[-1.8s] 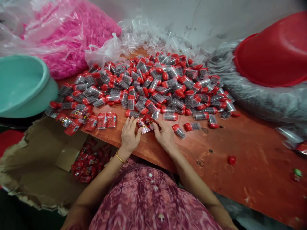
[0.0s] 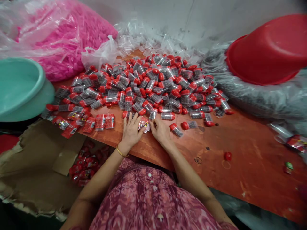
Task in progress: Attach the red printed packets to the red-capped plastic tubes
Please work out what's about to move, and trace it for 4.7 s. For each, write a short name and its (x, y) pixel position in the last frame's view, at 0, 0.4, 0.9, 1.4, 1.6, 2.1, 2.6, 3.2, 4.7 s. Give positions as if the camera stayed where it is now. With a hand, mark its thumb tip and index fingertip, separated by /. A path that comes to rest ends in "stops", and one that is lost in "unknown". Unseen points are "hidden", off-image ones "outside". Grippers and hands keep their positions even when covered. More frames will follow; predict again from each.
red-capped plastic tube: (176, 130) (176, 130) (176, 130) (176, 130) (176, 130) (176, 130) (176, 130) (176, 130) (170, 137)
red printed packet: (144, 124) (146, 124) (148, 121) (152, 121) (152, 124) (155, 116) (154, 124) (157, 128) (157, 126)
left hand: (145, 127)/(141, 117) (145, 127)/(142, 116) (148, 125)/(145, 113) (157, 125)/(152, 120) (149, 122)/(152, 121) (153, 117)/(152, 113) (159, 125)/(157, 129) (161, 127)/(156, 128) (167, 129)/(161, 128)
right hand: (151, 122)/(151, 124) (152, 121)/(151, 125) (153, 117)/(150, 119) (158, 117)/(157, 125) (158, 118)/(156, 124) (157, 120)/(161, 113) (161, 126)/(157, 132) (166, 130)/(161, 134) (170, 144)/(171, 132)

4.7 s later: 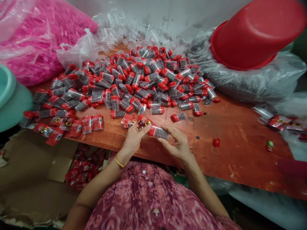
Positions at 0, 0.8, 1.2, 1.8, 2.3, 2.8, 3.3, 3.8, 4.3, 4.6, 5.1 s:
red-capped plastic tube: (159, 132) (152, 128) (147, 125) (141, 124) (91, 127) (87, 126) stops
red printed packet: (144, 122) (143, 117) (137, 116) (139, 123) (91, 127) (87, 126) stops
red-capped plastic tube: (179, 118) (179, 118) (179, 118) (179, 118) (179, 118) (170, 121) (166, 122) (168, 121) stops
red printed packet: hidden hidden hidden hidden (143, 127) (143, 127) (146, 128) (145, 124) (144, 114) (142, 116) (144, 119)
left hand: (153, 125)/(149, 124) (150, 120)/(148, 122) (147, 119)/(145, 122) (146, 125)/(147, 128) (106, 130)/(104, 139) (135, 128)/(133, 123) (143, 127)/(146, 126) (143, 120)/(143, 122) (144, 117)/(142, 118) (144, 116)/(145, 119) (145, 117)/(142, 122)
right hand: (159, 138)/(159, 127) (151, 133)/(152, 123) (145, 131)/(148, 122) (146, 130)/(145, 133) (165, 118)/(165, 117) (172, 124)/(172, 119) (156, 127)/(160, 116) (150, 117)/(148, 126) (153, 110)/(152, 119) (148, 116)/(146, 120) (155, 117)/(149, 121)

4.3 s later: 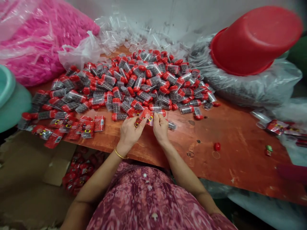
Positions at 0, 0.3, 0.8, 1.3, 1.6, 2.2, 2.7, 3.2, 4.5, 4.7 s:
red-capped plastic tube: (170, 125) (170, 125) (170, 125) (172, 128) (160, 138) (155, 130) (145, 129) (137, 125) (88, 117) (88, 117)
red printed packet: (146, 117) (144, 119) (146, 122) (149, 123) (150, 125) (147, 122) (139, 123) (136, 123) (90, 117) (90, 117)
red-capped plastic tube: (159, 112) (159, 112) (159, 112) (159, 112) (159, 112) (159, 112) (159, 112) (159, 112) (161, 121) (161, 120)
left hand: (145, 120)/(143, 121) (146, 120)/(146, 123) (147, 121)/(144, 125) (147, 119)/(144, 125) (148, 122)/(146, 128) (155, 127)/(149, 124) (149, 125)/(147, 124) (143, 127)/(145, 129) (136, 125)/(136, 126) (134, 117)/(129, 114)
right hand: (155, 114)/(153, 122) (150, 120)/(148, 123) (157, 121)/(151, 125) (176, 130)/(169, 131) (166, 135)/(163, 144) (161, 129)/(157, 136) (151, 132)/(151, 132) (145, 133)/(146, 133) (156, 125)/(159, 119) (157, 123)/(162, 116)

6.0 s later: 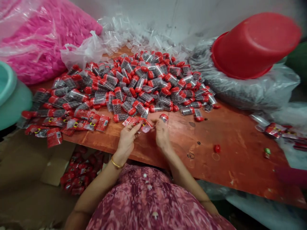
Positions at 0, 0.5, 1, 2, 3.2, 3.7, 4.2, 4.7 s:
red-capped plastic tube: (163, 119) (165, 123) (162, 129) (164, 128) (160, 139) (156, 134) (147, 134) (143, 133)
red printed packet: (145, 125) (144, 121) (151, 128) (141, 133) (146, 131) (144, 127) (139, 128) (138, 128)
left hand: (143, 123)/(141, 123) (143, 121)/(141, 122) (150, 125)/(149, 127) (141, 131)/(138, 135) (145, 128)/(140, 132) (153, 130)/(149, 129) (151, 130)/(148, 128) (149, 130)/(148, 130)
right hand: (156, 120)/(151, 122) (164, 125)/(166, 123) (160, 128)/(157, 134) (154, 135)/(153, 130) (162, 145)/(160, 134) (155, 139)/(157, 129) (147, 139)/(148, 129) (144, 142)/(146, 128)

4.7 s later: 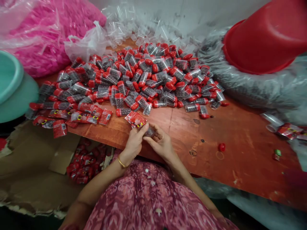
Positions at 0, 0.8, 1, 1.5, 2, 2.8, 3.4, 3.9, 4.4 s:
red-capped plastic tube: (145, 128) (139, 124) (141, 122) (149, 121) (114, 132) (111, 126) (142, 132) (156, 135) (155, 135)
red printed packet: (140, 122) (137, 121) (140, 120) (147, 118) (114, 134) (110, 127) (142, 132) (156, 135) (155, 135)
left hand: (151, 124)/(150, 125) (144, 127)/(150, 130) (146, 127)/(151, 132) (149, 132)/(149, 137) (141, 145)/(138, 144) (113, 129)/(111, 123) (147, 136)/(146, 129) (156, 140)/(156, 133) (155, 140)/(156, 134)
right hand: (146, 136)/(148, 122) (143, 135)/(141, 129) (147, 131)/(146, 131) (155, 126)/(155, 131) (155, 130)/(155, 130) (122, 128)/(118, 118) (153, 137)/(149, 130) (159, 136)/(157, 137) (159, 137)/(157, 139)

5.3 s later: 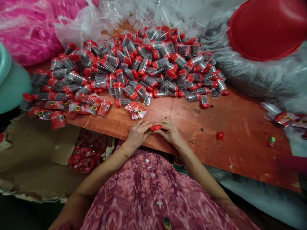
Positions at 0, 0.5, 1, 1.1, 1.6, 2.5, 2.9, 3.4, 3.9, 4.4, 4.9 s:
red-capped plastic tube: (156, 128) (140, 123) (97, 109) (87, 117) hidden hidden hidden hidden hidden hidden hidden
red printed packet: (156, 128) (140, 123) (97, 109) (87, 117) hidden hidden hidden hidden hidden hidden hidden
red printed packet: (140, 112) (140, 112) (140, 112) (140, 112) (140, 112) (133, 109) (137, 107) (139, 111) (129, 106) (131, 107) (144, 110)
red-capped plastic tube: (142, 91) (142, 91) (142, 91) (142, 91) (142, 91) (142, 91) (142, 91) (142, 91) (142, 91) (150, 93) (167, 111)
left hand: (152, 131)/(155, 126) (139, 125)/(140, 119) (102, 111)/(98, 107) (91, 116)/(87, 114) (115, 106)/(107, 101) (132, 113)/(126, 107) (136, 111)/(130, 104) (139, 109)/(140, 115) (130, 103)/(129, 108) (127, 99)/(127, 107) (141, 104)/(139, 111)
right hand: (153, 129)/(151, 128) (152, 133)/(151, 125) (154, 127)/(151, 125) (153, 127)/(151, 125) (154, 127)/(152, 125) (138, 109)/(138, 110) (143, 106)/(143, 106) (142, 106)/(142, 116) (133, 105)/(134, 114) (148, 98)/(150, 98) (174, 112)/(164, 115)

